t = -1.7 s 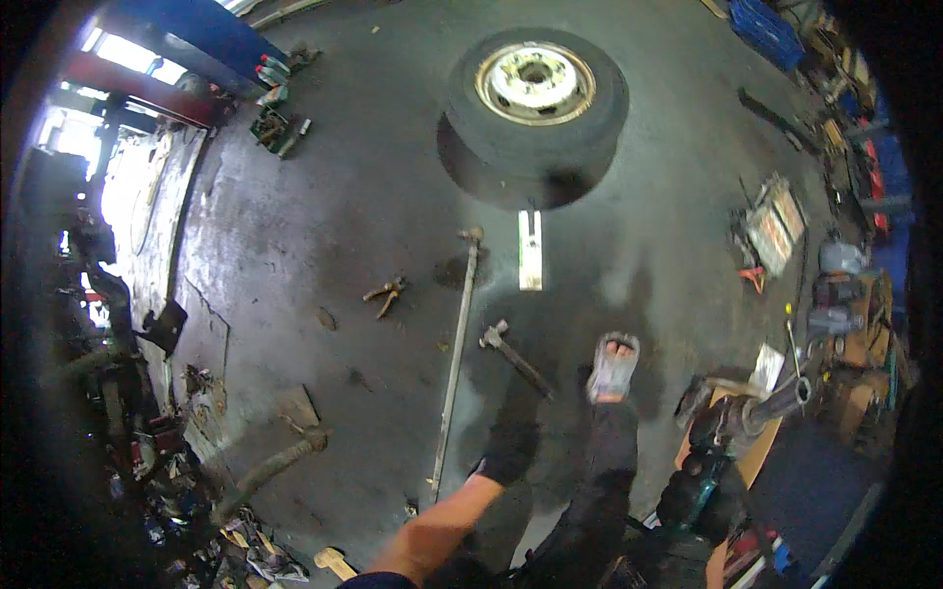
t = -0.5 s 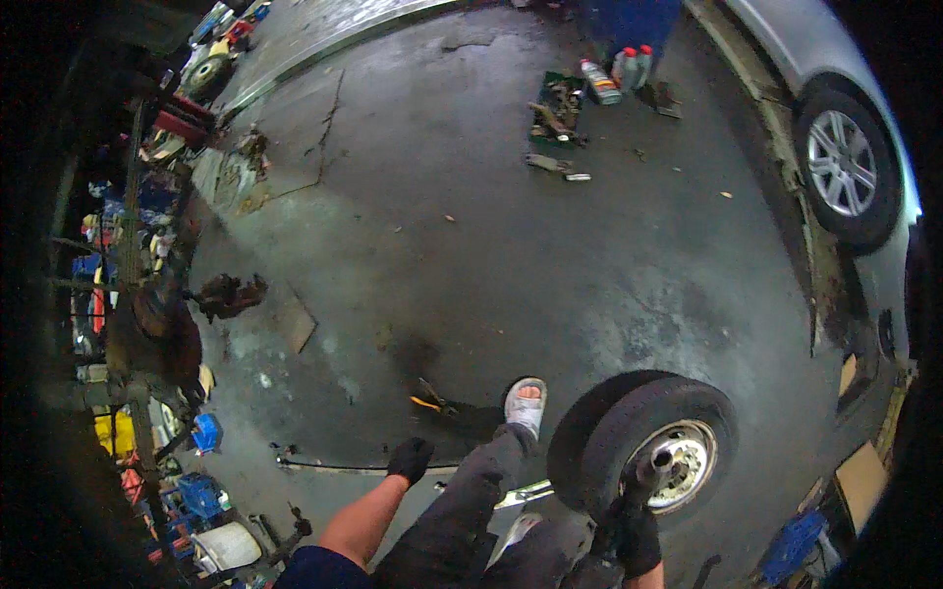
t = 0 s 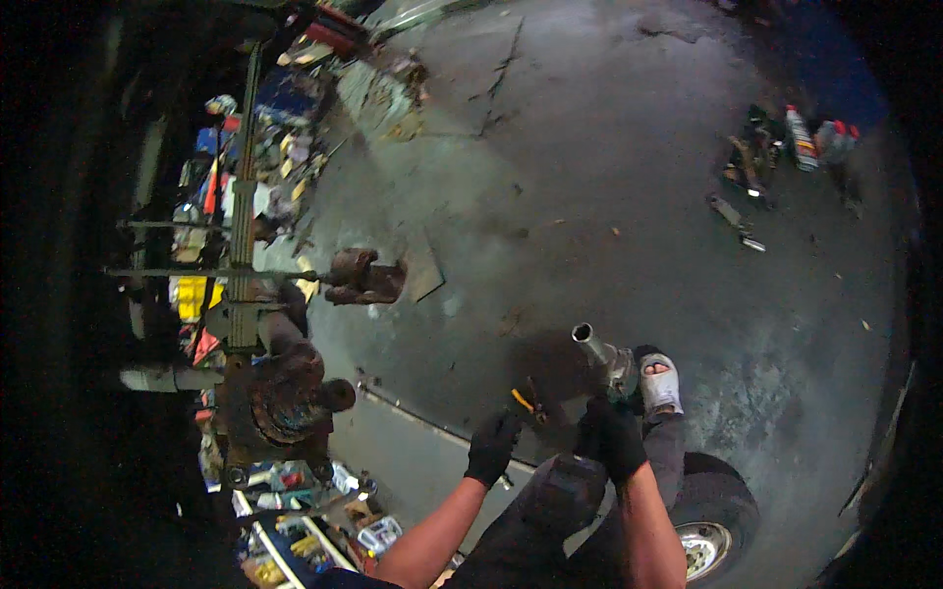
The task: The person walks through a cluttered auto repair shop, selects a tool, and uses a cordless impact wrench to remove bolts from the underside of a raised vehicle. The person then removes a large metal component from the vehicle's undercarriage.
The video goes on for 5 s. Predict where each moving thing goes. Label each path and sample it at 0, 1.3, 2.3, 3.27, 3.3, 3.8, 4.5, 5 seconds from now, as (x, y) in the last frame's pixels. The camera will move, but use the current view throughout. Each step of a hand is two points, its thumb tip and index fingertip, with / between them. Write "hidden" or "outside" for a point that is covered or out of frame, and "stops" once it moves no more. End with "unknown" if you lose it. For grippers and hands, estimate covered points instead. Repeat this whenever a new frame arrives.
cordless impact wrench: (616, 390) (408, 358) (382, 365) (395, 344) (395, 343) (397, 342) (406, 340) (407, 320)
left hand: (514, 424)/(516, 421) (401, 385)/(406, 358) (366, 367)/(355, 351) (380, 357)/(367, 343) (379, 355)/(368, 342) (351, 374)/(343, 362) (320, 336)/(311, 328) (344, 369)/(349, 367)
right hand: (582, 416)/(586, 416) (385, 337)/(389, 347) (365, 359)/(374, 368) (370, 334)/(378, 340) (370, 333)/(377, 340) (371, 336)/(377, 342) (380, 338)/(389, 342) (377, 313)/(385, 316)

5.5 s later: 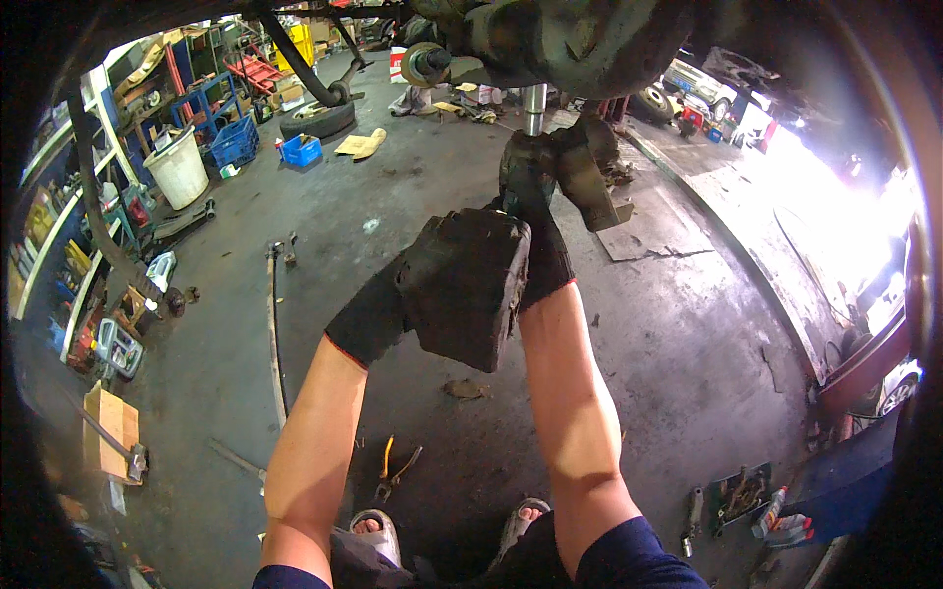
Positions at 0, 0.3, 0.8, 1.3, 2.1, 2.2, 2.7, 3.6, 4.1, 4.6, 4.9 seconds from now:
cordless impact wrench: (494, 236) (509, 237) (518, 230) (545, 234) (525, 254) (524, 260) (517, 246) (497, 209) (503, 210) (510, 206) (498, 211)
left hand: (424, 260)/(439, 256) (488, 306)/(497, 259) (496, 286)/(510, 243) (519, 286)/(526, 248) (443, 249)/(453, 263) (427, 231)/(440, 239) (413, 208)/(430, 223) (471, 281)/(470, 255) (476, 286)/(461, 231) (489, 290)/(474, 228) (480, 279)/(475, 226)
right hand: (526, 161)/(511, 181) (512, 186)/(499, 203) (530, 189)/(507, 206) (550, 197)/(525, 215) (521, 205)/(506, 226) (520, 215)/(510, 237) unknown

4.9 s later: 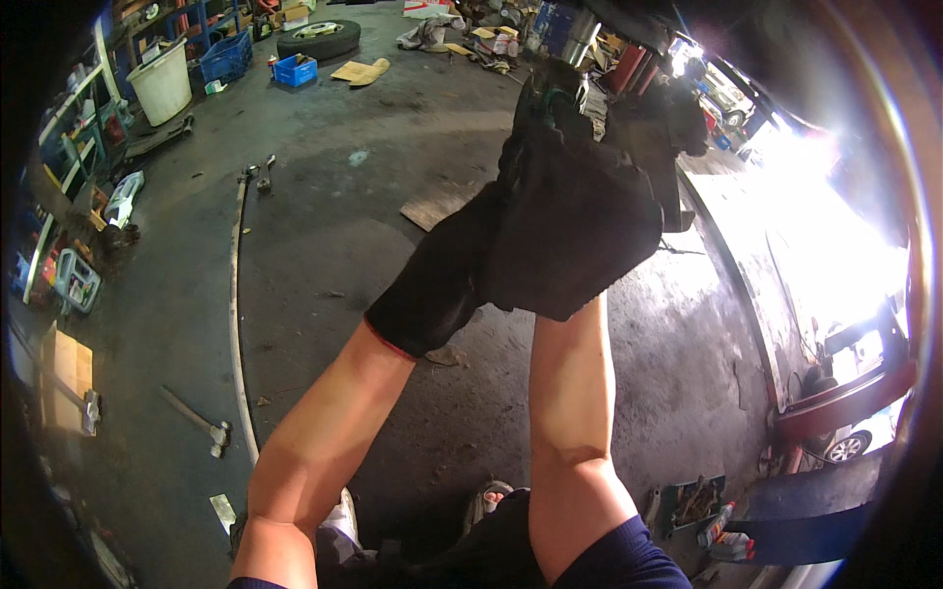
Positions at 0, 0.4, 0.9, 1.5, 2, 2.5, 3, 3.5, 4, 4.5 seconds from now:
cordless impact wrench: (564, 177) (543, 180) (547, 186) hidden hidden hidden hidden hidden hidden hidden
left hand: (524, 261)/(525, 188) (492, 245)/(513, 206) (500, 248)/(519, 230) (458, 129)/(473, 128) (632, 94)/(639, 62) (632, 75)/(637, 69) (640, 90)/(638, 66) (628, 54)/(639, 58) (617, 77)/(613, 52) (471, 189)/(470, 180)

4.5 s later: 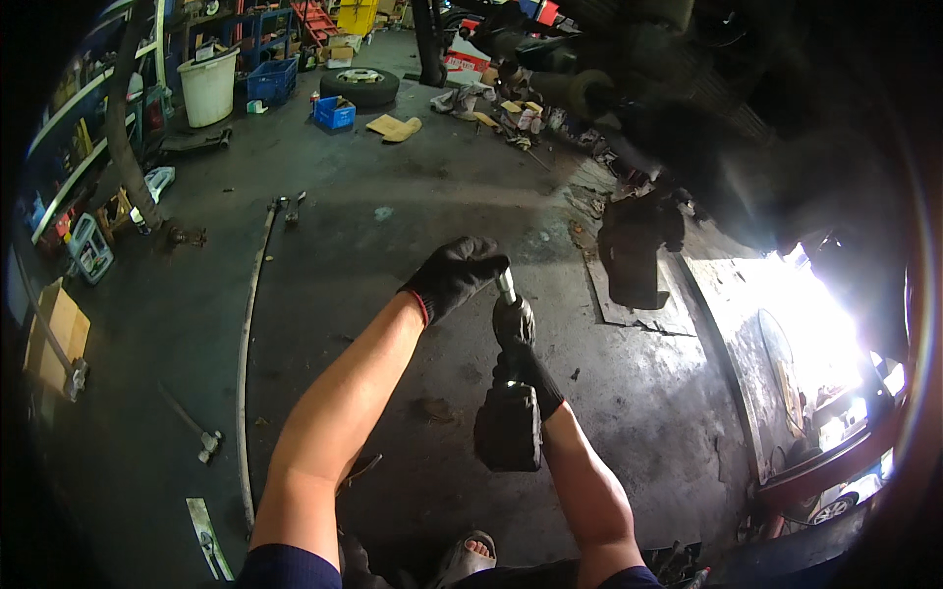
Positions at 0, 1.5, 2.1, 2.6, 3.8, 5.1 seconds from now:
left hand: (498, 265)/(497, 256) (493, 450)/(492, 451) (417, 452)/(419, 446) (376, 432)/(371, 428) (380, 401)/(377, 392) (380, 402)/(376, 392)

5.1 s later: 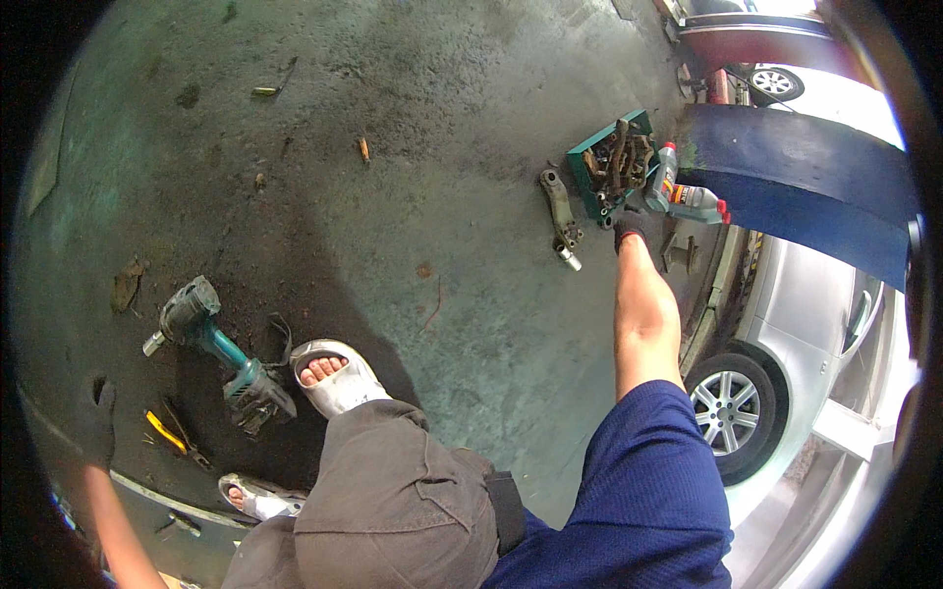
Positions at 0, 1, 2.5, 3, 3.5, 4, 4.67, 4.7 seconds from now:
cordless impact wrench: (228, 353) (212, 323) hidden hidden hidden hidden hidden hidden
right hand: (621, 202)/(628, 208) (215, 319)/(207, 301) unknown

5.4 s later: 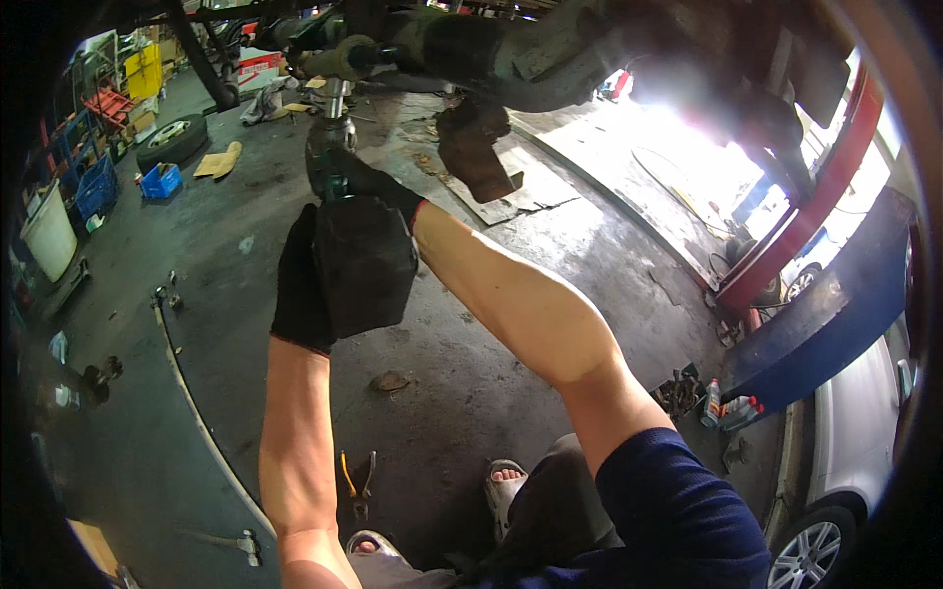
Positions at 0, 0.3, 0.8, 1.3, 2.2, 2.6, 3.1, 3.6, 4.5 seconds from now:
left hand: (316, 218)/(352, 208) (322, 216)/(344, 208) (341, 217)/(361, 224) (338, 205)/(353, 214) (347, 207)/(361, 210) (373, 230)/(363, 223) (349, 214)/(360, 215) (343, 206)/(368, 209) (340, 194)/(363, 196)
right hand: (326, 180)/(334, 213) (397, 152)/(384, 169) (567, 148)/(581, 102) (545, 147)/(588, 80) (561, 175)/(589, 83) (546, 187)/(576, 83) (553, 174)/(570, 80) (603, 163)/(593, 78) (608, 172)/(600, 83)

